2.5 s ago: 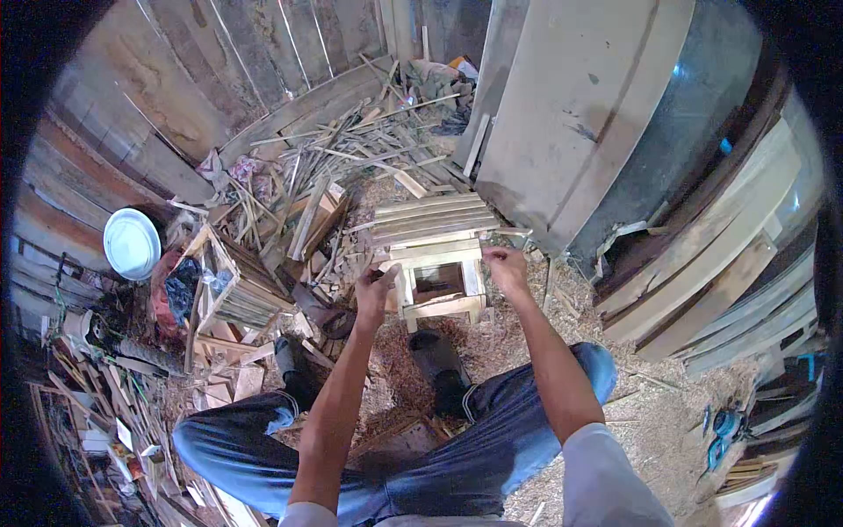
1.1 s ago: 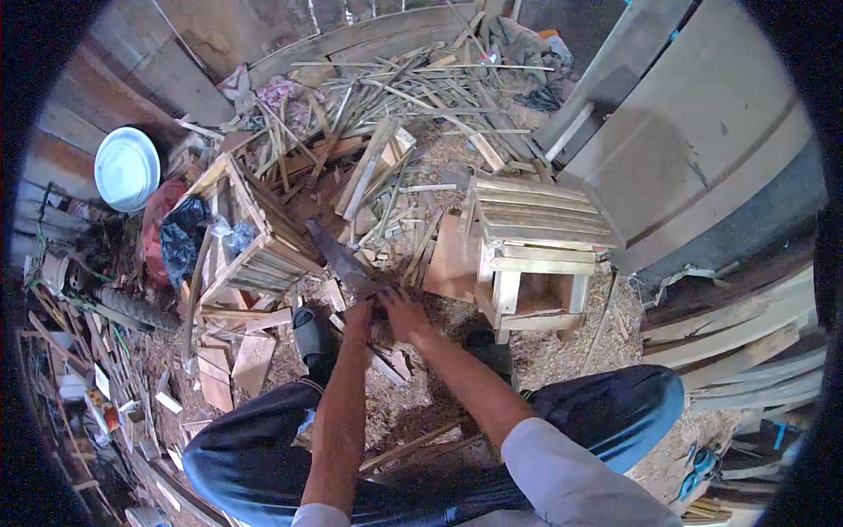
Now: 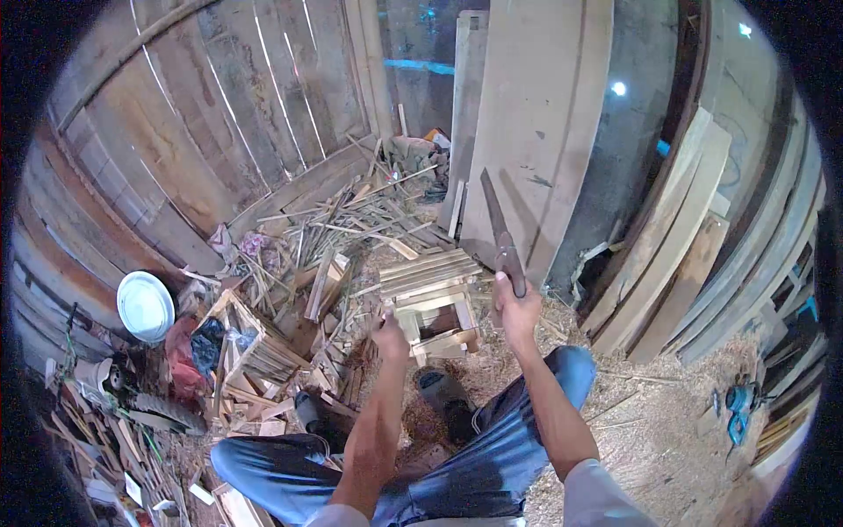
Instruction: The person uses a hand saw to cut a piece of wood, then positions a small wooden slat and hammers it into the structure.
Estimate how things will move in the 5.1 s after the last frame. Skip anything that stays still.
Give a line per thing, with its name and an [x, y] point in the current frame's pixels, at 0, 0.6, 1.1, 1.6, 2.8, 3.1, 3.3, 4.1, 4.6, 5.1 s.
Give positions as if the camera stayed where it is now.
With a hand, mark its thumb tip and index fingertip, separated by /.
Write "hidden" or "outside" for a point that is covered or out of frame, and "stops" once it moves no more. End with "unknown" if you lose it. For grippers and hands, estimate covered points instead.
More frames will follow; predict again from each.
hand saw with wooden handle: [502, 237] [497, 261] [498, 280] [488, 277] [484, 280] [486, 283] [486, 283] [492, 273] [484, 271] [481, 274]
small pale wooden slat: [429, 304] [472, 300] [450, 308] [442, 308] [436, 307] [442, 307] [445, 306] [439, 307] stops
left hand: [390, 305]/[391, 308] [478, 286]/[481, 276] [407, 316]/[405, 313] [400, 313]/[398, 312] [402, 314]/[396, 310] [403, 311]/[390, 304] [447, 305]/[442, 293] [450, 307]/[462, 290] stops
right hand: [500, 272]/[501, 285] [485, 286]/[494, 287] [489, 295]/[495, 293] [477, 299]/[481, 297] [469, 295]/[477, 294] [469, 296]/[477, 295] [470, 295]/[478, 293] [478, 285]/[488, 287] [470, 289]/[478, 286] [470, 287]/[476, 284]

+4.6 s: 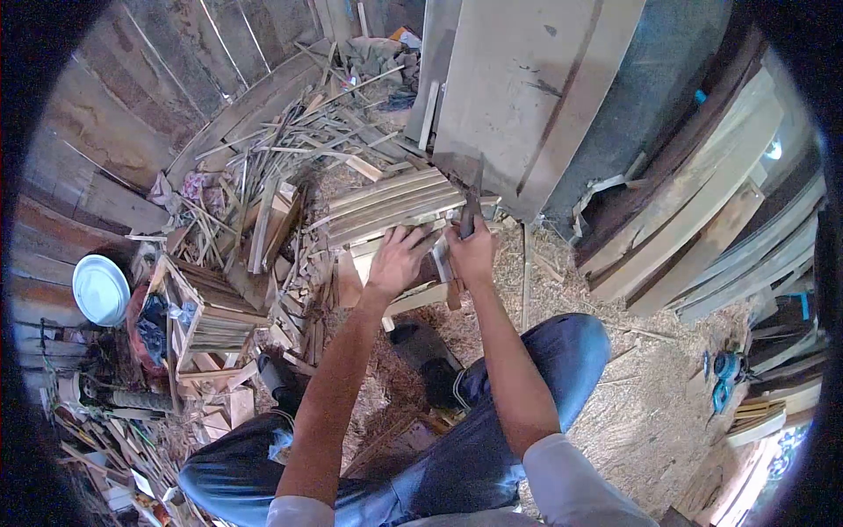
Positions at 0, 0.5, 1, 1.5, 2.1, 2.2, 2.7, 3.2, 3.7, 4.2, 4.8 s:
hand saw with wooden handle: [472, 206] [468, 209] [468, 210] [468, 210] [475, 222] [454, 226] [221, 247] [210, 281] [204, 308] [195, 305] [193, 305]
small pale wooden slat: [404, 246] [404, 246] [405, 248] [406, 245] [391, 285] [368, 293] [201, 343] [182, 342] [183, 332] [179, 319] [180, 320]
left hand: [421, 255]/[439, 229] [419, 251]/[437, 230] [425, 255]/[446, 229] [427, 253]/[438, 229] [445, 280]/[437, 267] [429, 293]/[414, 281] [238, 336]/[225, 312] [186, 303]/[185, 307] [188, 297]/[186, 300] [183, 287]/[182, 291] [184, 287]/[184, 290]
right hand: [450, 227]/[461, 222] [450, 224]/[459, 218] [450, 226]/[460, 219] [453, 225]/[460, 221] [467, 272]/[479, 259] [450, 287]/[463, 270] [240, 311]/[250, 288] [240, 306]/[255, 314] [225, 331]/[245, 336] [216, 329]/[234, 333] [212, 326]/[229, 332]

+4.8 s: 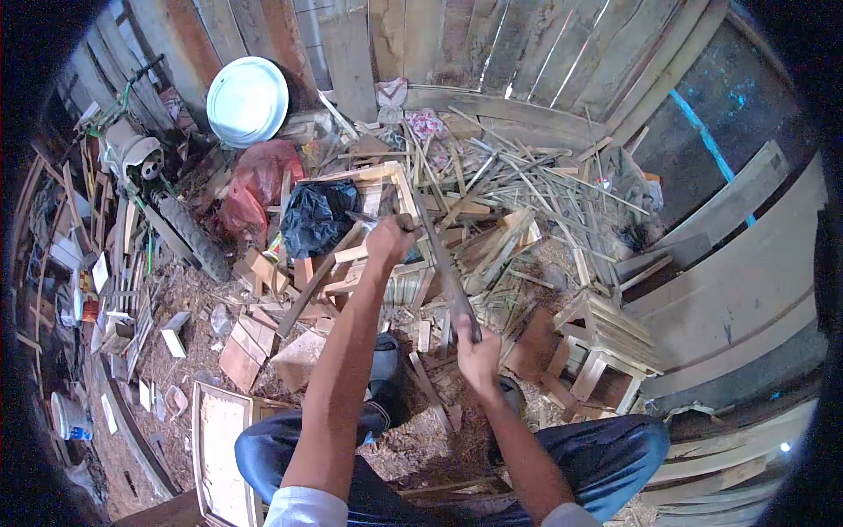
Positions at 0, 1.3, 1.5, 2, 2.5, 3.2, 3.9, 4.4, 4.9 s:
hand saw with wooden handle: [445, 267] [433, 245] [444, 296] [443, 284] [438, 253] [443, 258] [441, 259] [446, 273] [460, 308]
left hand: [423, 229]/[411, 226] [422, 229]/[410, 226] [420, 231]/[412, 229] [423, 233]/[412, 232] [410, 213]/[395, 193] [404, 211]/[391, 186] stops
right hand: [462, 313]/[459, 327] [442, 286]/[448, 307] [459, 355]/[461, 375] [456, 336]/[460, 352] [446, 290]/[448, 314] [451, 293]/[453, 314] [448, 292]/[454, 314] [455, 312]/[462, 332] [470, 345]/[474, 362]

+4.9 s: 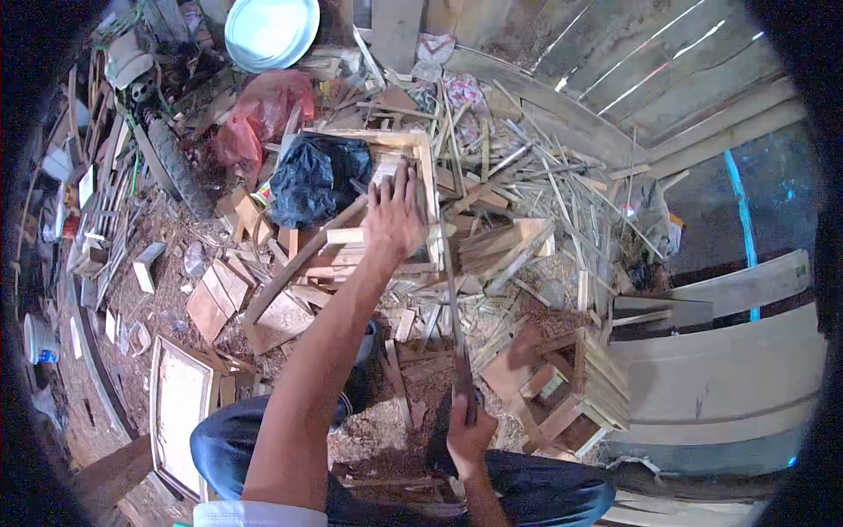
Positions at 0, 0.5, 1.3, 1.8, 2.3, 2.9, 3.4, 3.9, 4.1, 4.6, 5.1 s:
hand saw with wooden handle: [457, 329] [449, 268] [447, 250] [454, 296] [460, 329] [452, 266] [460, 317] [455, 276] [459, 331] [456, 288] [457, 269]
right hand: [458, 377]/[457, 390] [449, 307]/[448, 326] [453, 307]/[452, 329] [453, 341]/[456, 355] [460, 379]/[461, 383] [452, 307]/[451, 326] [464, 361]/[460, 373] [466, 338]/[460, 358] [455, 366]/[457, 378] [458, 326]/[454, 345] [452, 318]/[447, 344]

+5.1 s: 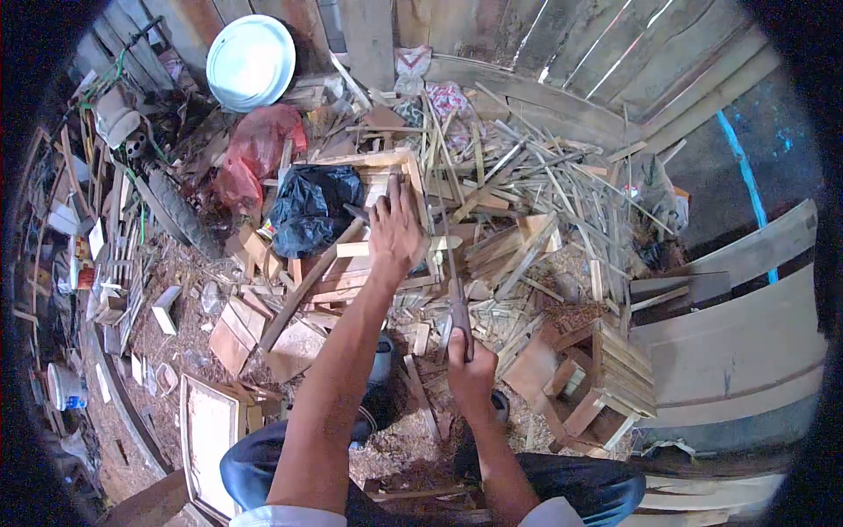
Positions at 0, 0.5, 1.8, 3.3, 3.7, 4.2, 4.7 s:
hand saw with wooden handle: [454, 279] [465, 320] [479, 304] [471, 272] [476, 321] [488, 301] [458, 199]
small pale wooden slat: [396, 246] [398, 251] [401, 245] [403, 235] [399, 252] [397, 246] [396, 229]
left hand: [414, 222]/[401, 180] [415, 223]/[403, 181] [413, 212]/[392, 176] [418, 204]/[397, 174] [413, 213]/[391, 175] [413, 194]/[383, 174] [412, 192]/[386, 170]
right hand: [455, 327]/[455, 353] [472, 362]/[474, 382] [502, 359]/[500, 383] [488, 336]/[494, 354] [480, 363]/[484, 384] [490, 336]/[490, 350] [444, 214]/[456, 252]

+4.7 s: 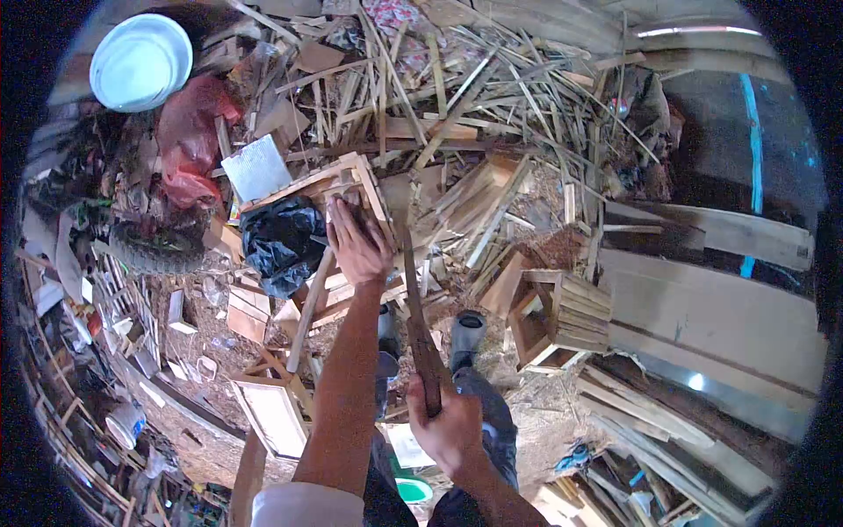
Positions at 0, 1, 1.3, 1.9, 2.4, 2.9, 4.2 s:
hand saw with wooden handle: [418, 323] [446, 361] [419, 290] [424, 266] [421, 271] [424, 291] [439, 291]
right hand: [409, 375]/[420, 389] [446, 385]/[456, 390] [418, 334]/[427, 332] [431, 306]/[434, 325] [433, 309]/[434, 318] [426, 332]/[428, 342] [448, 349]/[445, 353]

